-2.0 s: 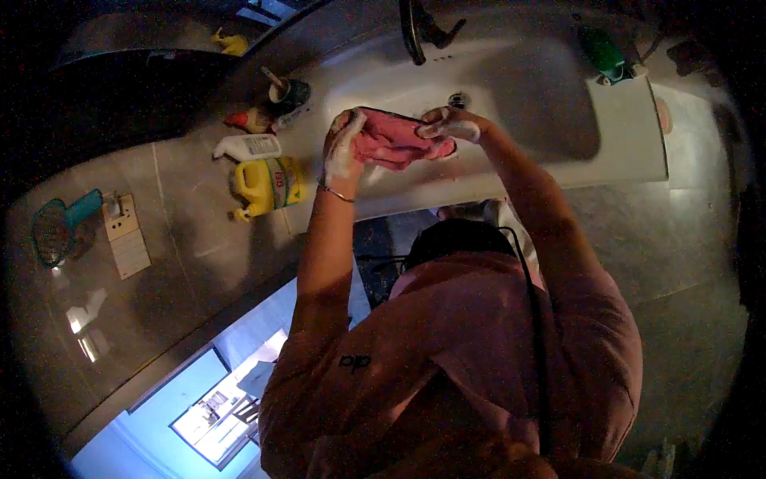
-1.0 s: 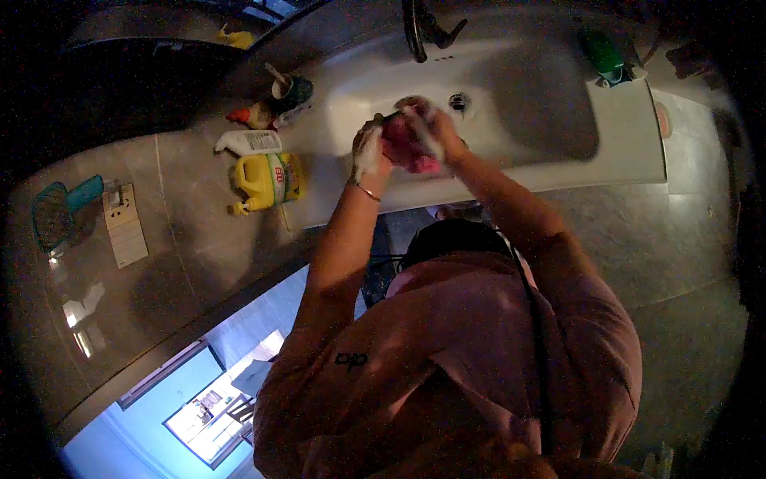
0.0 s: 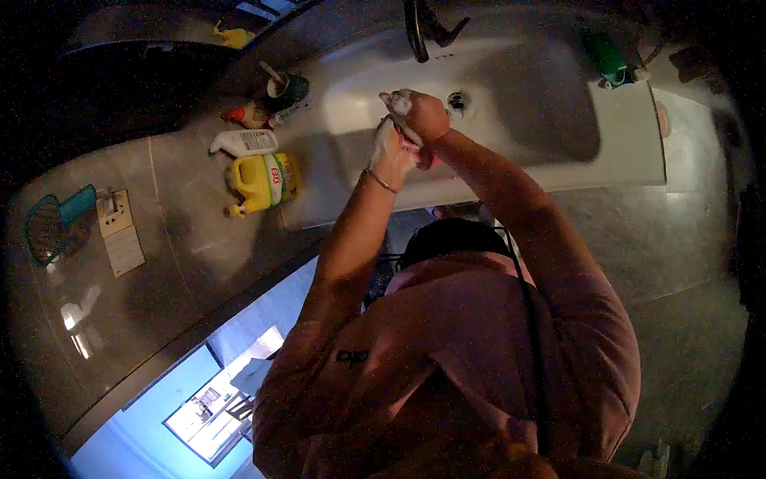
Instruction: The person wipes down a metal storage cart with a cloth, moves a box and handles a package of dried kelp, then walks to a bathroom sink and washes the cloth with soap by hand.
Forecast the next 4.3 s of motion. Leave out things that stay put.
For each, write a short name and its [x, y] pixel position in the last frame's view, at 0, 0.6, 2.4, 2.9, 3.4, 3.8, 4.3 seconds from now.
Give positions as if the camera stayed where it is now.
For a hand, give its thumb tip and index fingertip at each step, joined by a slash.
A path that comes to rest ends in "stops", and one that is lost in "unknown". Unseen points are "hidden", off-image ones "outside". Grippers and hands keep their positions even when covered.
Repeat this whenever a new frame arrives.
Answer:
pink cloth with dark trim: [418, 146] [434, 128] [419, 132] [420, 135] [437, 134] [427, 141] [428, 126]
left hand: [394, 100]/[413, 102] [394, 100]/[412, 98] [381, 112]/[402, 106] [390, 87]/[413, 91] [383, 111]/[396, 116] [369, 116]/[394, 110] [388, 101]/[410, 100]
right hand: [380, 114]/[385, 99] [383, 138]/[381, 114] [440, 99]/[416, 96] [389, 100]/[399, 96] [374, 125]/[384, 119] [366, 127]/[376, 123] [379, 91]/[389, 97]

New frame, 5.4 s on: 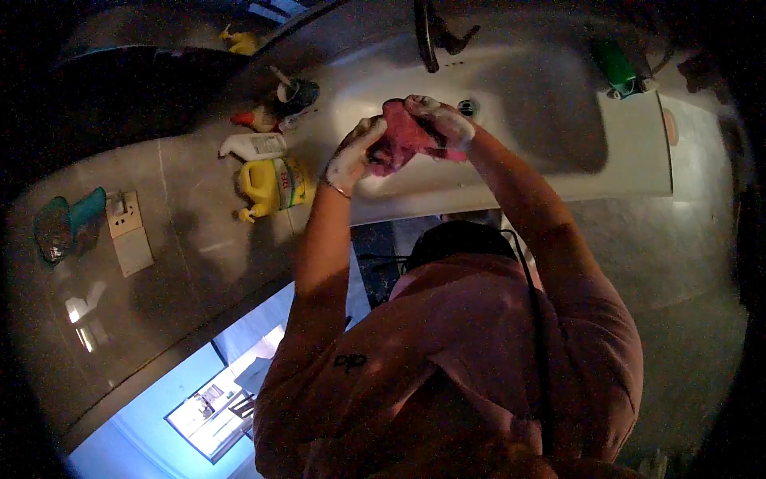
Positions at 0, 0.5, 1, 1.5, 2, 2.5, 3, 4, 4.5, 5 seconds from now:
pink cloth with dark trim: [405, 135] [420, 147] [441, 146] [418, 157] [409, 144] [401, 140] [455, 134] [406, 146] [406, 135] [448, 146]
left hand: [379, 126]/[388, 119] [394, 104]/[411, 107] [378, 117]/[395, 116] [387, 118]/[406, 113] [371, 110]/[388, 110] [350, 117]/[362, 110] [400, 119]/[410, 117] [358, 110]/[374, 104] [359, 112]/[389, 106] [395, 113]/[405, 112]
right hand: [415, 101]/[403, 105] [387, 119]/[395, 107] [382, 130]/[385, 119] [387, 127]/[388, 117] [428, 92]/[421, 119] [440, 135]/[428, 134] [393, 133]/[388, 119] [435, 131]/[426, 121] [425, 103]/[414, 97] [383, 124]/[389, 117]

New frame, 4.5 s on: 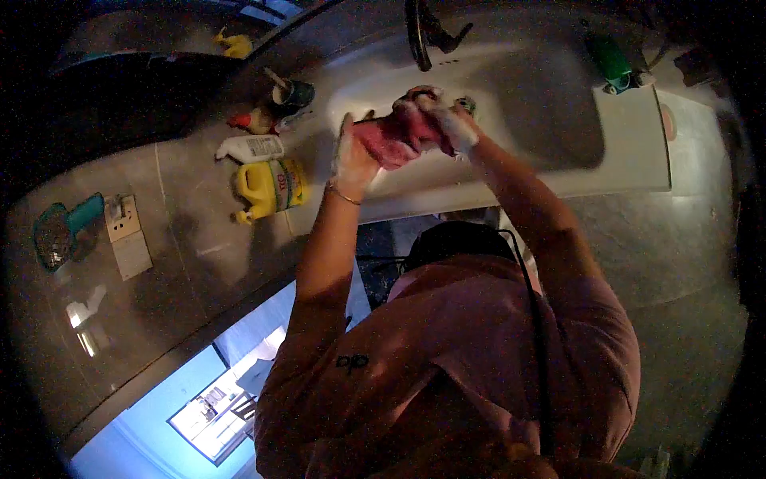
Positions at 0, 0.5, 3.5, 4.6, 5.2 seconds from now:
pink cloth with dark trim: [401, 134] [443, 144] [434, 126] [383, 140] [417, 135]
left hand: [353, 112]/[383, 105] [390, 112]/[400, 111] [381, 108]/[395, 107] [336, 130]/[346, 121] [380, 104]/[400, 101]
right hand: [419, 102]/[408, 96] [378, 123]/[383, 116] [389, 96]/[397, 98] [429, 111]/[417, 121] [411, 98]/[405, 113]

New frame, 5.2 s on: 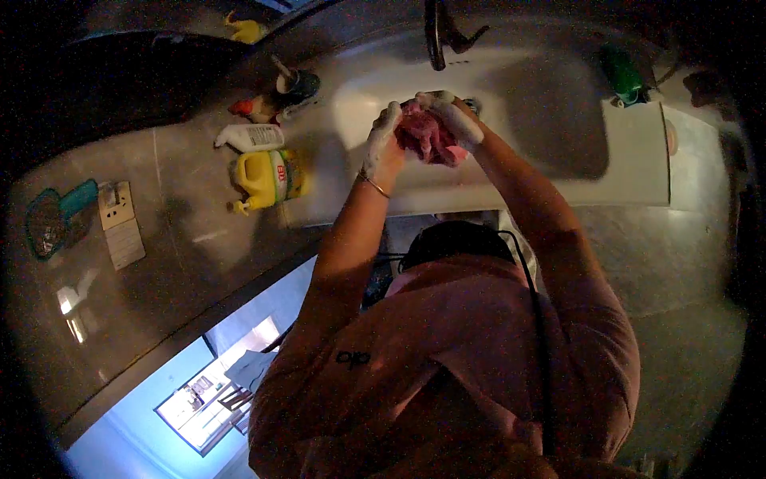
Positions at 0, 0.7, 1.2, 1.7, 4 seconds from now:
pink cloth with dark trim: [427, 135] [427, 160] [437, 145] [459, 128] [427, 166]
left hand: [392, 100]/[411, 99] [410, 107]/[423, 108] [405, 106]/[420, 106] [416, 110]/[431, 107] [402, 112]/[414, 110]
right hand: [425, 97]/[417, 111] [403, 111]/[407, 101] [402, 123]/[407, 115] [407, 118]/[408, 108] [403, 109]/[405, 103]

